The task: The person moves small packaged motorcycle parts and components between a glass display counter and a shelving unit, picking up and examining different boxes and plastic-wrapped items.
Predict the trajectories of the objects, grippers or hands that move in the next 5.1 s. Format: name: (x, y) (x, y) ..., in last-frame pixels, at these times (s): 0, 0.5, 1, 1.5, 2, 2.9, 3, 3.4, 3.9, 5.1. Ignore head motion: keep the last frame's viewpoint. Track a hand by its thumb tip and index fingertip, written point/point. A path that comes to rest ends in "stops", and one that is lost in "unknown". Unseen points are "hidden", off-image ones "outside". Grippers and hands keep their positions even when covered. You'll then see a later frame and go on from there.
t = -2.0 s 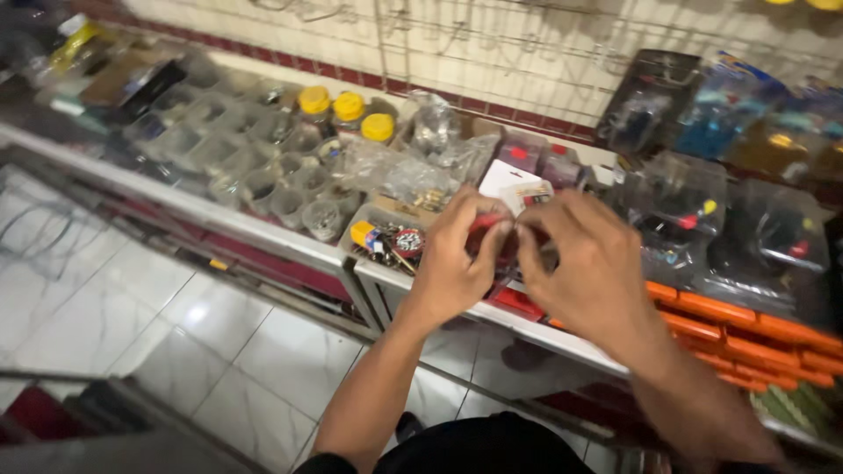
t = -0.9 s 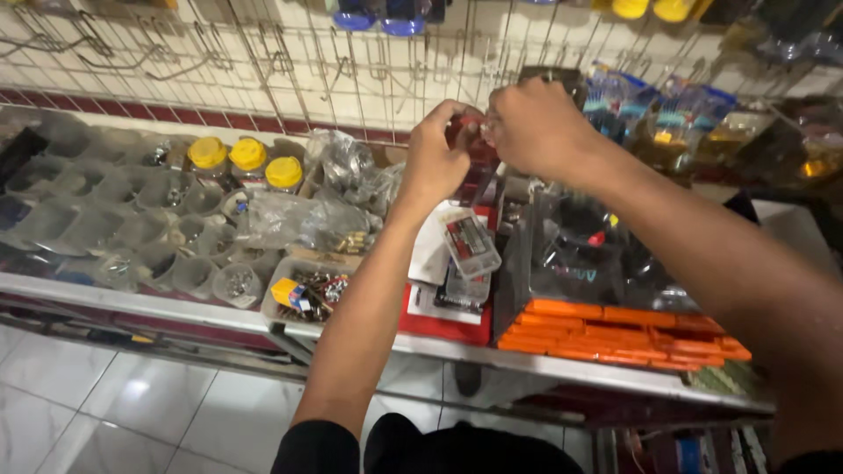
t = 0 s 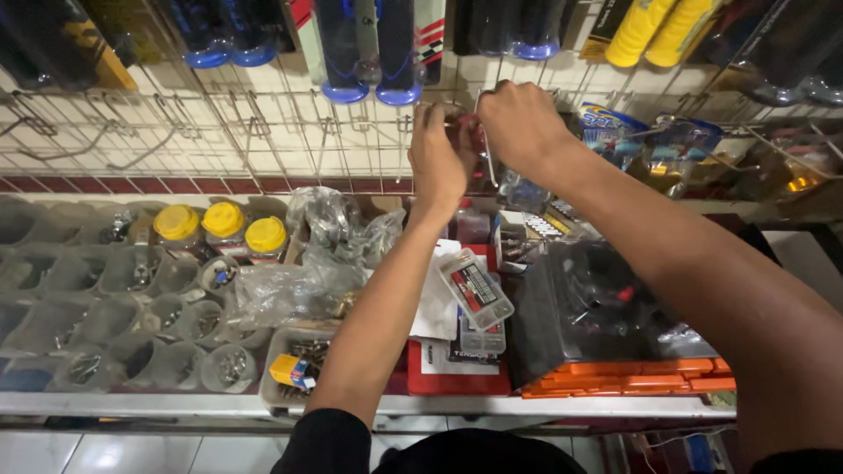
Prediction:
red carded blister pack: (473, 145) (481, 161) (472, 150) (407, 142) stops
left hand: (464, 124)/(456, 109) (475, 141)/(475, 86) (458, 155)/(458, 125) (443, 297)/(440, 271) outside unknown
right hand: (498, 128)/(500, 122) (505, 125)/(496, 96) (525, 203)/(524, 181) (457, 387)/(449, 345) outside unknown

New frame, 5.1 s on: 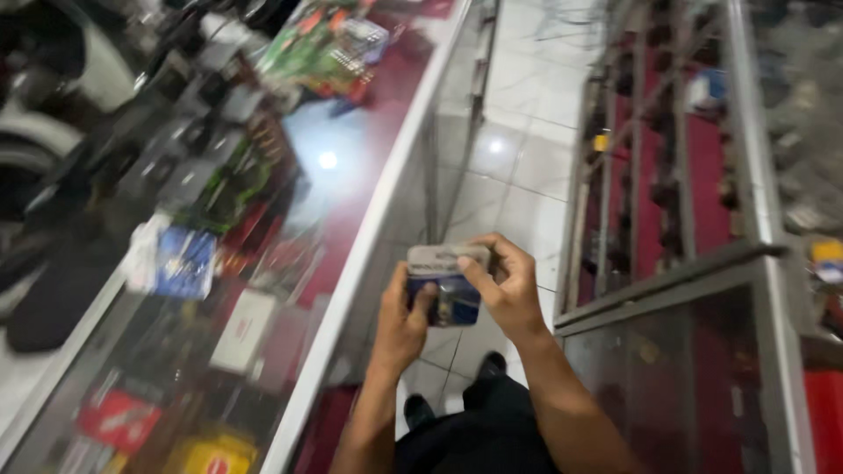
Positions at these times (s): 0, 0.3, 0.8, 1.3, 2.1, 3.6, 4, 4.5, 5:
blue and white bulb pack: (445, 286) (652, 356) outside outside outside outside outside stops
left hand: (432, 282)/(430, 272) (607, 327)/(601, 322) outside outside outside outside outside (824, 332)/(841, 292) (519, 291)/(502, 263)
right hand: (463, 260)/(461, 251) (648, 328)/(651, 322) outside outside outside unknown

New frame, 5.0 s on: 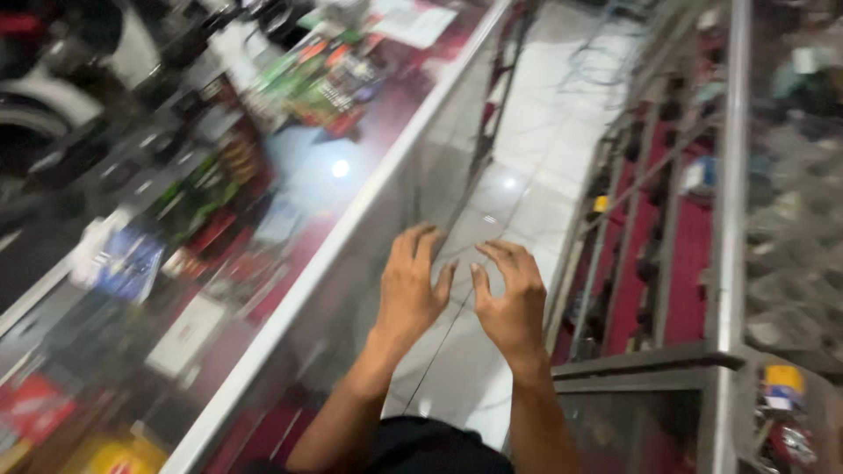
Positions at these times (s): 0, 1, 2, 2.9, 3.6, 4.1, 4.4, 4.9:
blue and white bulb pack: (124, 259) (202, 125) (292, 141) (573, 192) outside outside outside outside
left hand: (453, 266)/(441, 235) (221, 154)/(182, 138) (324, 197)/(262, 119) (546, 201)/(543, 201) outside outside outside outside
right hand: (474, 266)/(480, 244) (242, 146)/(251, 142) (289, 143)/(283, 136) (558, 198)/(558, 202) outside outside outside outside

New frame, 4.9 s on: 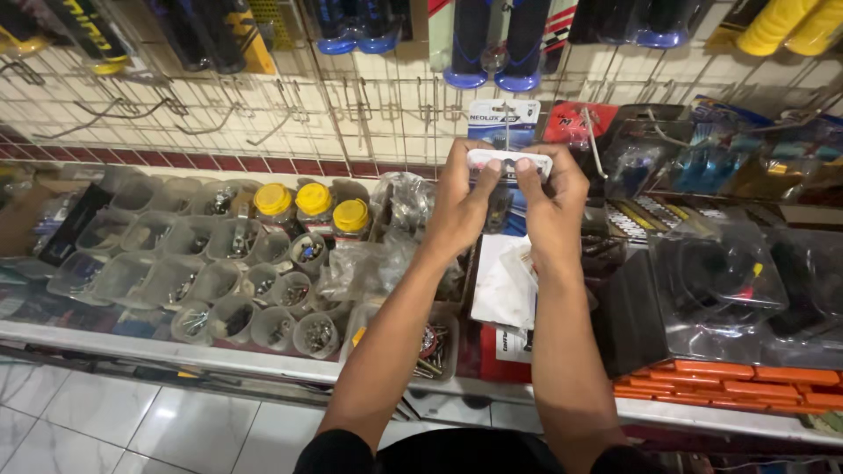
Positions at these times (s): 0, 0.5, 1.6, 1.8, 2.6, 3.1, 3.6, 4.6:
blue and white bulb pack: (508, 184) (521, 130) (496, 128) stops
left hand: (495, 162)/(487, 153) (512, 114)/(494, 102) (488, 214)/(464, 177) (459, 306)/(432, 275) outside unknown
right hand: (519, 161)/(520, 157) (545, 128)/(553, 98) (515, 212)/(529, 174) (480, 288)/(481, 269) outside outside unknown

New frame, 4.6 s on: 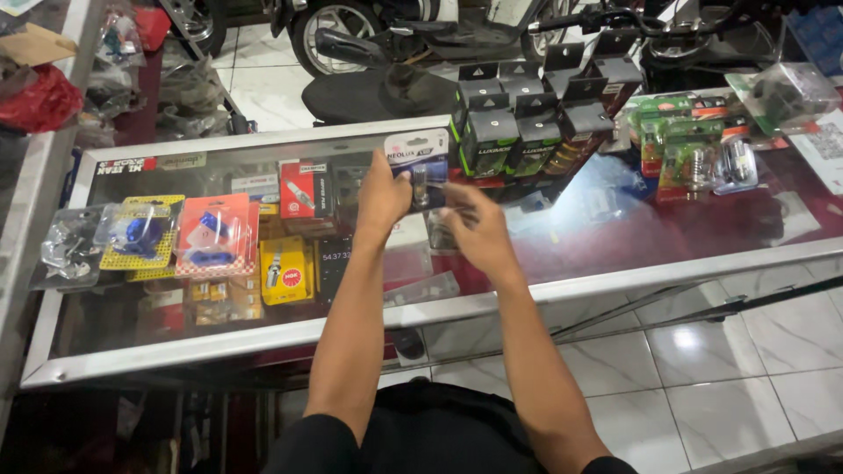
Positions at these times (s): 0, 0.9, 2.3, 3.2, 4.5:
blue and white bulb pack: (419, 170) (663, 397) hidden hidden hidden
left hand: (404, 173)/(388, 159) (623, 340)/(617, 340) outside unknown
right hand: (442, 212)/(444, 186) (621, 373)/(640, 360) outside unknown

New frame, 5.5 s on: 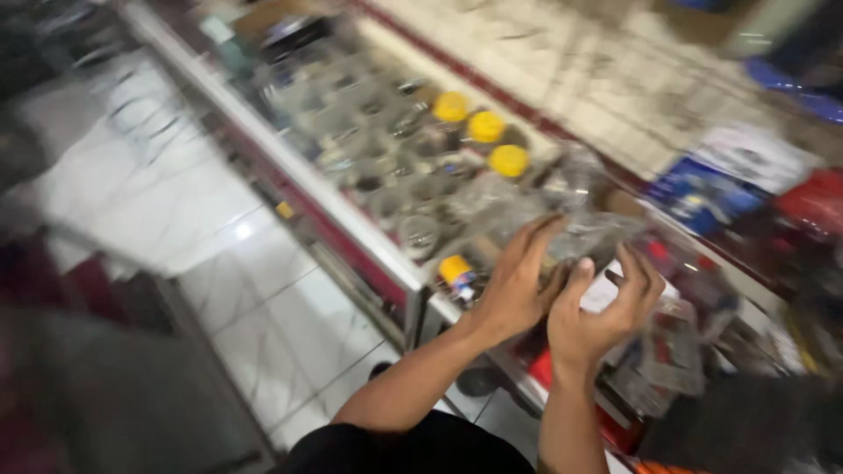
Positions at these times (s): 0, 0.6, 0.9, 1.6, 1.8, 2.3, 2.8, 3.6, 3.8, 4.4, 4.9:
black and green box: hidden hidden hidden outside outside outside outside outside outside (305, 238) (471, 157)
left hand: (565, 268)/(562, 216) (204, 405)/(148, 382) outside outside outside unknown
right hand: (589, 260)/(622, 242) (205, 386)/(193, 358) outside outside outside outside outside outside (37, 444)/outside (325, 268)/(330, 205) (464, 187)/(509, 130)

